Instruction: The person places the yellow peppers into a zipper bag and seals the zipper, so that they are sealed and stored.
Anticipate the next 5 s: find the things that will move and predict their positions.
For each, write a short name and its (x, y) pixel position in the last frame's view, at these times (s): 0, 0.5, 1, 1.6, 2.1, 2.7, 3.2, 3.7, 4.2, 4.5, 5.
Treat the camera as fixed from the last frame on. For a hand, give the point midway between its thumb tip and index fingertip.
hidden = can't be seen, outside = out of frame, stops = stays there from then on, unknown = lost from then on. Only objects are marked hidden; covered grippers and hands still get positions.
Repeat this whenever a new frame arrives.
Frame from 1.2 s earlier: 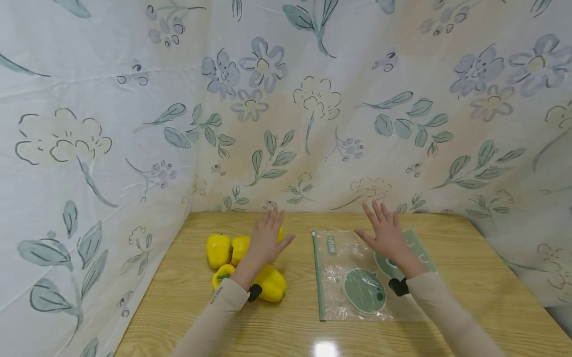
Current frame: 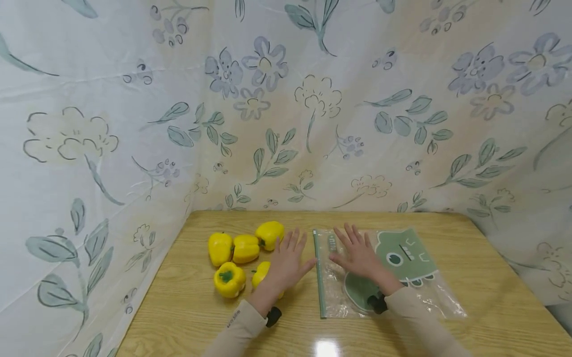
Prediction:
clear zipper bag with green dinosaur print: (383, 272) (383, 272) (383, 272) (384, 269) (385, 270) (385, 268) (385, 266) (383, 265) (381, 259) stops
right hand: (334, 243) (328, 256) (329, 264) (330, 264) (331, 265) (333, 265) (335, 261) (337, 258) (339, 247) (343, 243) (348, 235)

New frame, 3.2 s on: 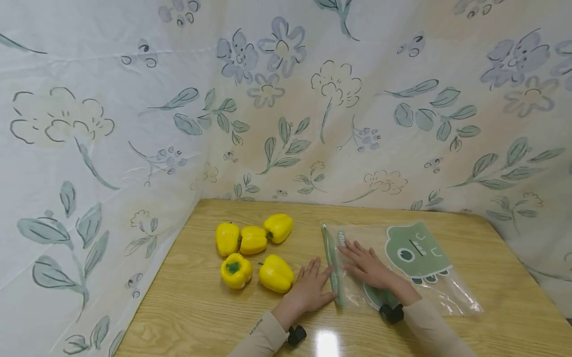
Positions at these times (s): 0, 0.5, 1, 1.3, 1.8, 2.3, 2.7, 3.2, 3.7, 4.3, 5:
clear zipper bag with green dinosaur print: (397, 266) (395, 264) (393, 259) stops
right hand: (344, 257) (346, 254) (350, 243) (354, 239) (360, 232) (363, 229) (357, 235) (352, 238) (352, 242) (350, 240) (347, 245)

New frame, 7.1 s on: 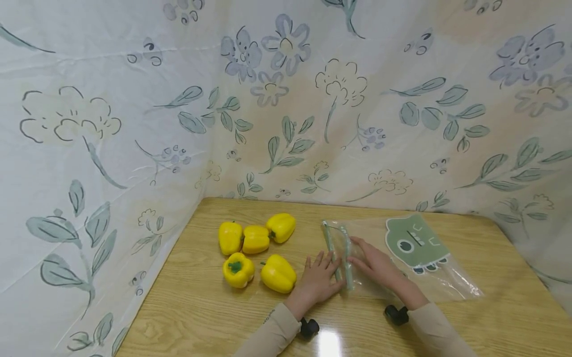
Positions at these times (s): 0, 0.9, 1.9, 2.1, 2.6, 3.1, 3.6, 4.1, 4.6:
left hand: (346, 270) (344, 270) (340, 266) (339, 265) (337, 265) (322, 262) (301, 263) (274, 259) (253, 260)
right hand: (352, 248) (361, 240) (360, 243) stops

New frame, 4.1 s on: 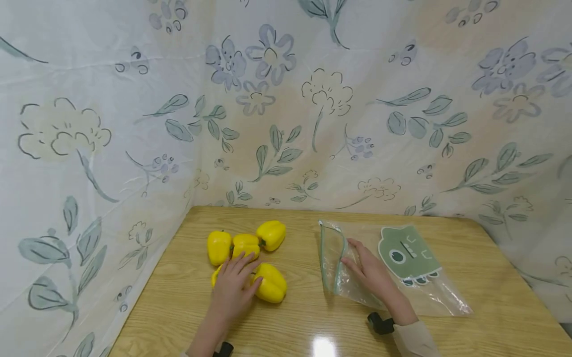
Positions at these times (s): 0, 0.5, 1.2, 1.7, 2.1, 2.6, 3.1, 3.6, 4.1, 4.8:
yellow bell pepper: (220, 278) (220, 278) (228, 280) (228, 281) (228, 281) (229, 279) (235, 273) (239, 265) (257, 261) (288, 254)
left hand: (263, 270) (242, 271) (237, 274) (237, 278) (237, 281) (237, 276) (241, 271) (245, 263) (263, 258) (297, 250)

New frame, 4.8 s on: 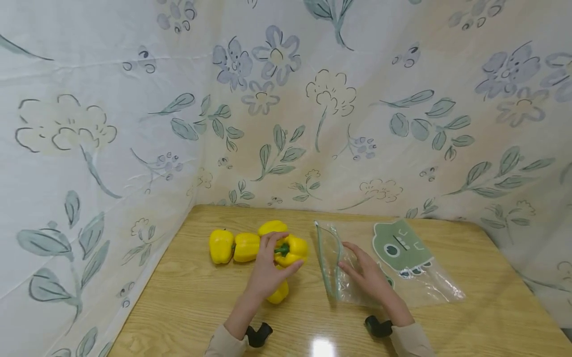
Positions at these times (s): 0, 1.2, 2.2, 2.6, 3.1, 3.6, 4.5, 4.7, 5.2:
clear zipper bag with green dinosaur print: (385, 262) (384, 262) (380, 274) (381, 272) (378, 270) (376, 271) (372, 280) stops
yellow bell pepper: (290, 251) (323, 257) (319, 270) (321, 271) (323, 264) (326, 266) (324, 276) stops
left hand: (298, 249) (322, 250) (324, 265) (323, 269) (325, 264) (327, 266) (322, 275) stops
right hand: (344, 255) (346, 253) (340, 263) (341, 263) (338, 262) (337, 262) (335, 269) stops

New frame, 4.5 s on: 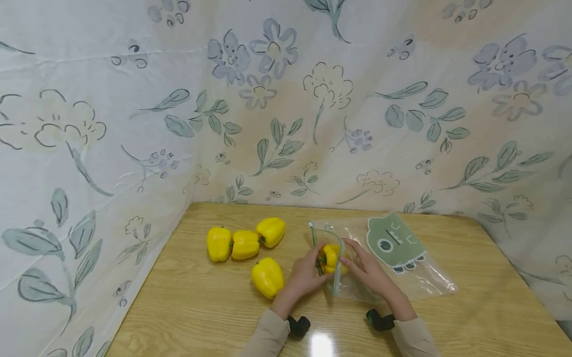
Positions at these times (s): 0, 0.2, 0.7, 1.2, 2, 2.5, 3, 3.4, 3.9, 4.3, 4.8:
yellow bell pepper: (268, 278) (268, 278) (268, 278) (268, 278) (268, 278) (268, 278) (268, 278) (267, 274) (268, 272) (273, 271) (279, 273)
left hand: (332, 258) (330, 259) (328, 258) (329, 257) (326, 259) (304, 263) (278, 265) (271, 271) (269, 270) (271, 270) (275, 271)

